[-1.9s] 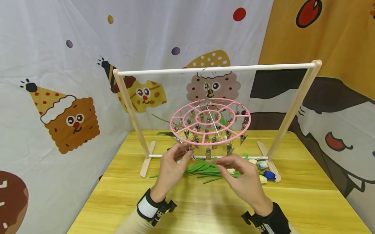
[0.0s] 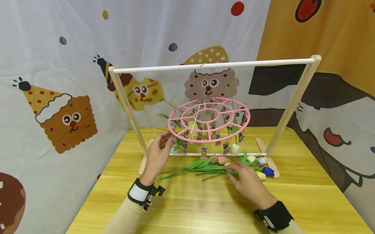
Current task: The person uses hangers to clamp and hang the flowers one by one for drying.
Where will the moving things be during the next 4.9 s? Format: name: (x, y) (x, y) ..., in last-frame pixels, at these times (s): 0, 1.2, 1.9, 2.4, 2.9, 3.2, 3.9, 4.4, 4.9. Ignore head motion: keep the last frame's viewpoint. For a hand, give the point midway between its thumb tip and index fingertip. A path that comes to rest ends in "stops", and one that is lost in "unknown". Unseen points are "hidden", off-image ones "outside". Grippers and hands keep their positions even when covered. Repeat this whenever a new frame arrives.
yellow tulip: (227, 173) (225, 173) (224, 172) (223, 170) (218, 169) (219, 168) (218, 167) (211, 162) (208, 160)
left hand: (174, 136) (185, 167) (191, 170) (193, 170) (198, 170) (198, 168) (202, 156) (201, 149) (200, 149)
right hand: (229, 174) (227, 175) (224, 179) (218, 175) (211, 174) (214, 172) (223, 162) (223, 160) (222, 159)

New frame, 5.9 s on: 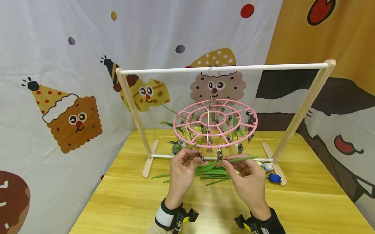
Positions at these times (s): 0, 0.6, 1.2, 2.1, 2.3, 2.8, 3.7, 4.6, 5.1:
yellow tulip: (216, 163) (222, 163) (219, 163) (216, 163) (214, 163) (207, 159) (190, 145) (179, 139) (186, 146)
left hand: (204, 156) (205, 156) (206, 156) (206, 157) (204, 155) (199, 152) (189, 144) (178, 142) (176, 151)
right hand: (228, 162) (228, 162) (228, 163) (224, 166) (223, 166) (224, 168) (225, 171) (225, 180) (225, 182)

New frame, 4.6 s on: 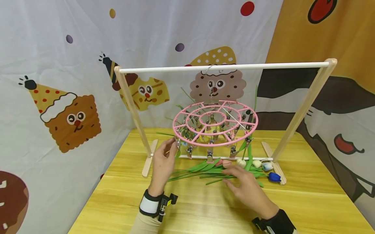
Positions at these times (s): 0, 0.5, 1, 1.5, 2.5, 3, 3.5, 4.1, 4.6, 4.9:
yellow tulip: (179, 140) (186, 146) stops
dark blue tulip: (242, 175) (242, 175) (242, 175) (241, 177) (235, 173) (237, 171) (237, 169) (239, 167) (237, 167) (234, 165)
left hand: (178, 141) (176, 151) (190, 168) (204, 178) (206, 176) (205, 174) (208, 168) (205, 161) (207, 159) (208, 159)
right hand: (225, 179) (224, 182) (223, 182) (224, 183) (223, 178) (223, 176) (222, 174) (227, 170) (229, 169) (230, 166)

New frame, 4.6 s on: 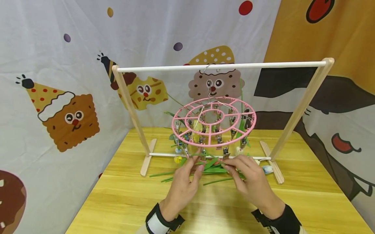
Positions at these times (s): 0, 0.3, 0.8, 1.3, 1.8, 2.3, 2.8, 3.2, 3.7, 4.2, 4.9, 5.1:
dark blue tulip: (233, 166) (230, 164) (226, 163) (219, 162) (216, 160) (213, 160) (213, 159) (211, 159) (212, 159) (210, 159) (206, 159) (204, 159)
left hand: (205, 158) (205, 158) (203, 154) (202, 151) (202, 152) (204, 153) (199, 152) (194, 155) (195, 156) (199, 154) (202, 153) (201, 151)
right hand: (226, 168) (227, 165) (226, 160) (223, 160) (220, 162) (222, 159) (222, 158) (220, 159) (219, 159) (218, 159) (216, 162) (216, 165)

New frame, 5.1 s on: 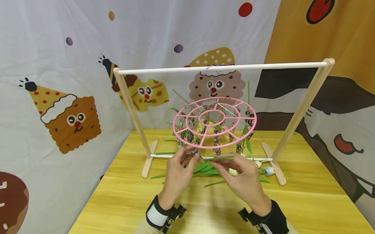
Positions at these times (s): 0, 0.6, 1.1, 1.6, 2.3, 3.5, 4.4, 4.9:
dark blue tulip: (205, 161) (186, 154) (180, 149) (178, 149) (177, 156) stops
light blue tulip: (239, 179) (239, 179) (239, 179) (239, 179) (238, 179) (230, 180) (213, 173) (213, 170)
left hand: (201, 152) (194, 148) (188, 144) (184, 142) (173, 148) (206, 182) (217, 182) (209, 171)
right hand: (217, 166) (223, 174) (224, 178) (223, 182) (225, 186) (220, 183) (222, 170) (224, 166)

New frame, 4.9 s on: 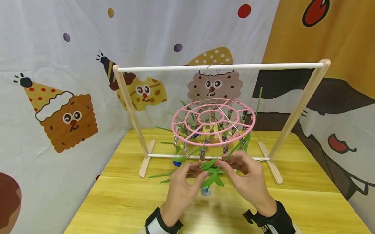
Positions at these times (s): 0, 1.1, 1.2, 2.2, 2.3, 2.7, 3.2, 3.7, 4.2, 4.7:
light blue tulip: (216, 167) (214, 163) (213, 162) (212, 162) (211, 161) (211, 162) (210, 162) (209, 162) (209, 161) (206, 160)
left hand: (208, 170) (207, 152) (208, 152) (204, 155) (203, 156) (200, 154) (200, 155) (202, 155) (204, 153) (201, 152)
right hand: (224, 164) (221, 156) (221, 157) (222, 156) (222, 156) (222, 156) (220, 157) (218, 159) stops

